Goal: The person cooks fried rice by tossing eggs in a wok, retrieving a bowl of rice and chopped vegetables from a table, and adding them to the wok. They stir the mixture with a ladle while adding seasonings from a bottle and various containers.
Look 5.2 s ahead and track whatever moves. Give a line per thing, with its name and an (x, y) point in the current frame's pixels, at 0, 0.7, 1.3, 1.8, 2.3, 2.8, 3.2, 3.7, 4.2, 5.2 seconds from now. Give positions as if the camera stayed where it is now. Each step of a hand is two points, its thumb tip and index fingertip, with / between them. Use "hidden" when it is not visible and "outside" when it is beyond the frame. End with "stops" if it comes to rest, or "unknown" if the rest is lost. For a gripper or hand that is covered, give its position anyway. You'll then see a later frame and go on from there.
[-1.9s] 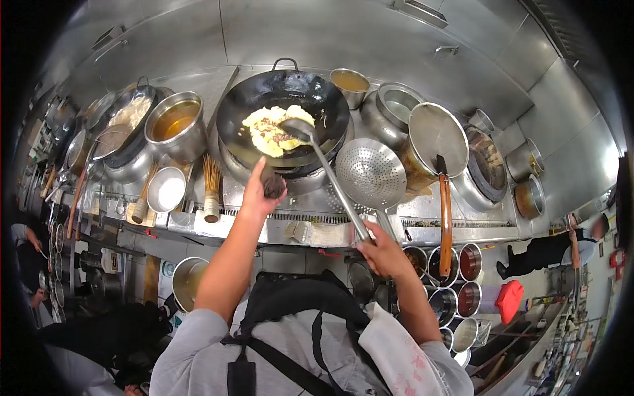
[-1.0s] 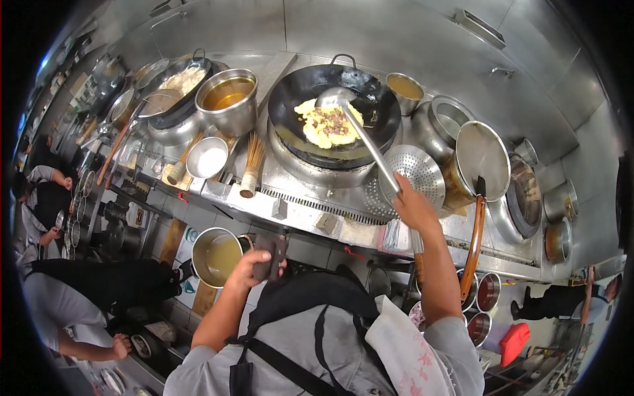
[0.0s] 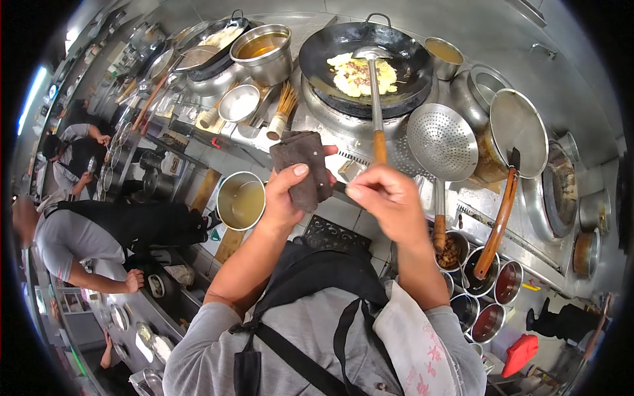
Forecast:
long steel ladle with wooden grip: (375, 97) (375, 97) (375, 97) (375, 97) (375, 97) (375, 97) (375, 97) (375, 97) (375, 97) (378, 119)
folded dark brown cloth: (302, 169) (214, 221) (195, 236) (195, 232) (208, 234) (236, 278) (239, 276) (251, 245) (272, 196) (350, 110)
blue towel: hidden (337, 310) (337, 310) (337, 310) (337, 310) (337, 310) (366, 309) (394, 297) (397, 288) hidden
left hand: (304, 169)/(316, 140) (202, 217)/(230, 202) (185, 238)/(207, 210) (193, 238)/(205, 209) (204, 232)/(220, 216) (237, 286)/(240, 285) (242, 287)/(245, 282) (233, 279)/(234, 273) (269, 183)/(276, 185) (350, 92)/(357, 96)
right hand: (353, 186)/(357, 185) (341, 245)/(348, 239) (213, 255)/(217, 243) (217, 255)/(226, 253) (329, 258)/(337, 246) (375, 305)/(375, 306) (390, 295)/(387, 296) (396, 293)/(391, 295) (376, 268)/(371, 273) (360, 176)/(374, 158)

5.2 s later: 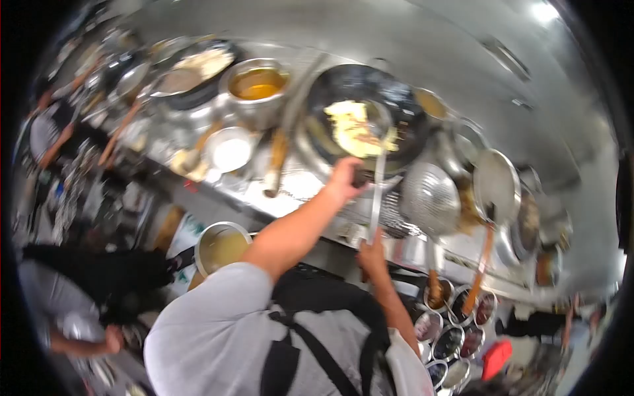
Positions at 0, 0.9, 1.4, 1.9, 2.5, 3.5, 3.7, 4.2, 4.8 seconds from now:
long steel ladle with wooden grip: (379, 183) (406, 197) (401, 175) (396, 193) (392, 195) (392, 175) (384, 162) (388, 152) (434, 233)
folded dark brown cloth: (359, 176) (362, 180) (353, 182) (350, 184) (346, 180) (349, 176) (349, 175) (346, 175) (340, 186)
left hand: (361, 159)/(364, 161) (360, 165)/(362, 169) (356, 164)/(359, 167) (351, 166)/(352, 169) (346, 165)/(348, 168) (351, 159)/(352, 162) (350, 159)/(353, 162) (349, 157)/(352, 161) (341, 171)/(346, 173)
right hand: (362, 239)/(375, 222) (432, 254)/(431, 220) (413, 261)/(424, 227) (381, 264)/(395, 244) (422, 264)/(426, 231) (380, 229)/(390, 211) (382, 200)/(386, 188) (375, 220)/(394, 198) (397, 281)/(425, 267)

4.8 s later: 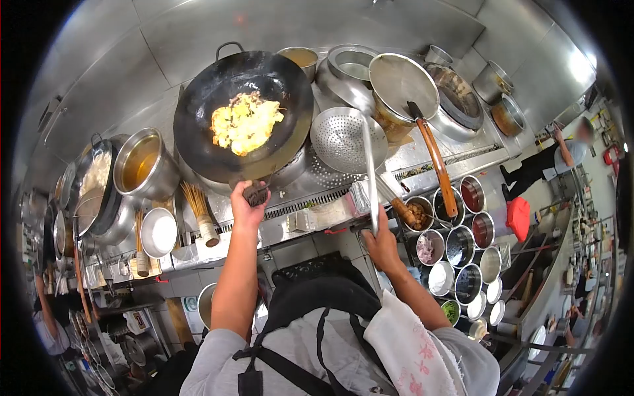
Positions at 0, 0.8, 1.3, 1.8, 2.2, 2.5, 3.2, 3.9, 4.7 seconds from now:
black wok: (244, 118) (263, 202) (251, 214) stops
long steel ladle with wooden grip: (369, 168) (374, 199) stops
folded dark brown cloth: (256, 194) (286, 292) (292, 356) outside outside outside outside outside outside
steel rice bowl: hidden hidden hidden outside outside outside outside (245, 376) (248, 233)
left hand: (247, 181)/(252, 179) (276, 280)/(279, 275) (290, 357)/(289, 341) outside outside outside outside outside outside
right hand: (366, 234)/(381, 205) (372, 292)/(370, 287) (351, 287)/(354, 288) (257, 357)/(261, 354) outside outside outside (276, 362)/(263, 353) (268, 197)/(247, 189)

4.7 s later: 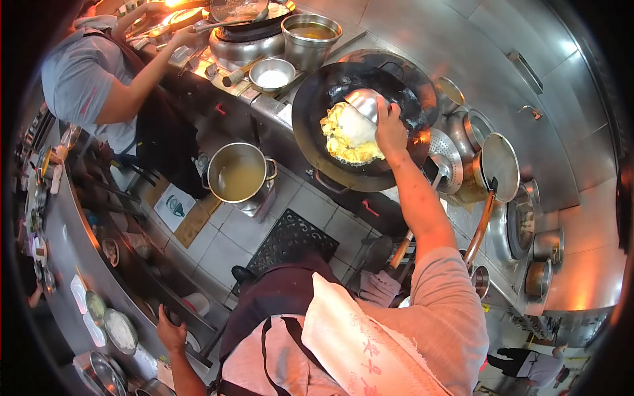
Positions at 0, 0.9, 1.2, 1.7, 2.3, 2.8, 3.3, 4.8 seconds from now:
steel rice bowl: (365, 109) (307, 73) (128, 233) (54, 274) (54, 274) hidden hidden hidden
steel rice bowl: (121, 331) (121, 331) (121, 331) (121, 331) (120, 329) (147, 183) (349, 124) (134, 216)
right hand: (381, 118)/(379, 99) (344, 105)/(352, 87) (147, 214)/(153, 215) (98, 294)/(102, 288) (127, 320)/(127, 316) (176, 203)/(171, 192) (371, 133)/(365, 109) (154, 205)/(160, 205)

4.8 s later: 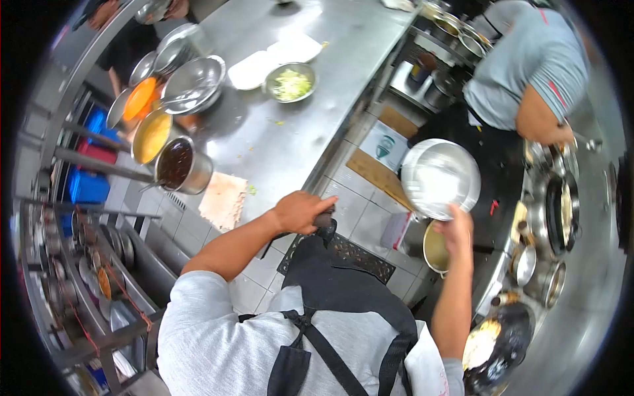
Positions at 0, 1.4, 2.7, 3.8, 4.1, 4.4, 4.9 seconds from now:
black wok: (497, 348) (497, 348) (520, 361) stops
long steel ladle with wooden grip: outside outside outside (533, 383) outside (532, 380) (536, 371)
folded dark brown cloth: (323, 218) (450, 339) (498, 355) stops
left hand: (314, 225)/(333, 194) (463, 340)/(452, 341) (503, 357)/(500, 357) (502, 357)/(499, 357) (501, 357)/(500, 349) (502, 356)/(499, 356) (503, 357)/(499, 358)
right hand: (449, 203)/(443, 202) (345, 341)/(344, 338) outside unknown

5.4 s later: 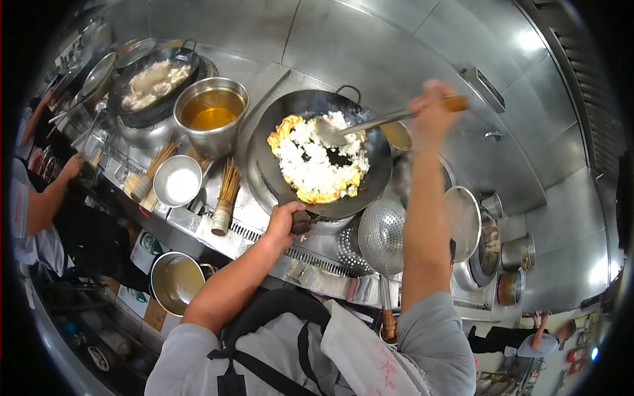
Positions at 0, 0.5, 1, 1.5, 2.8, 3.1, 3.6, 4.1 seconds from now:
black wok: (321, 153) (322, 155) (321, 158) (324, 155) (322, 186) (324, 170) (316, 185) (319, 171)
long steel ladle with wooden grip: (376, 122) (361, 135) (337, 137) (383, 138) (397, 138) (376, 141) (405, 145) (426, 101)
folded dark brown cloth: (297, 217) (298, 216) (301, 221) (299, 217) (276, 271) (286, 248) (272, 270) (296, 247)
left hand: (301, 204)/(305, 207) (303, 206)/(305, 210) (301, 205)/(304, 208) (301, 197)/(305, 200) (279, 254)/(284, 251) (290, 230)/(294, 229) (278, 251)/(285, 246) (295, 235)/(298, 234)
right hand: (440, 75)/(444, 76) (375, 71)/(385, 63) (363, 70)/(370, 67) (452, 93)/(455, 95) (441, 73)/(449, 72) (411, 79)/(420, 76) (455, 78)/(462, 73) (499, 17)/(506, 20)

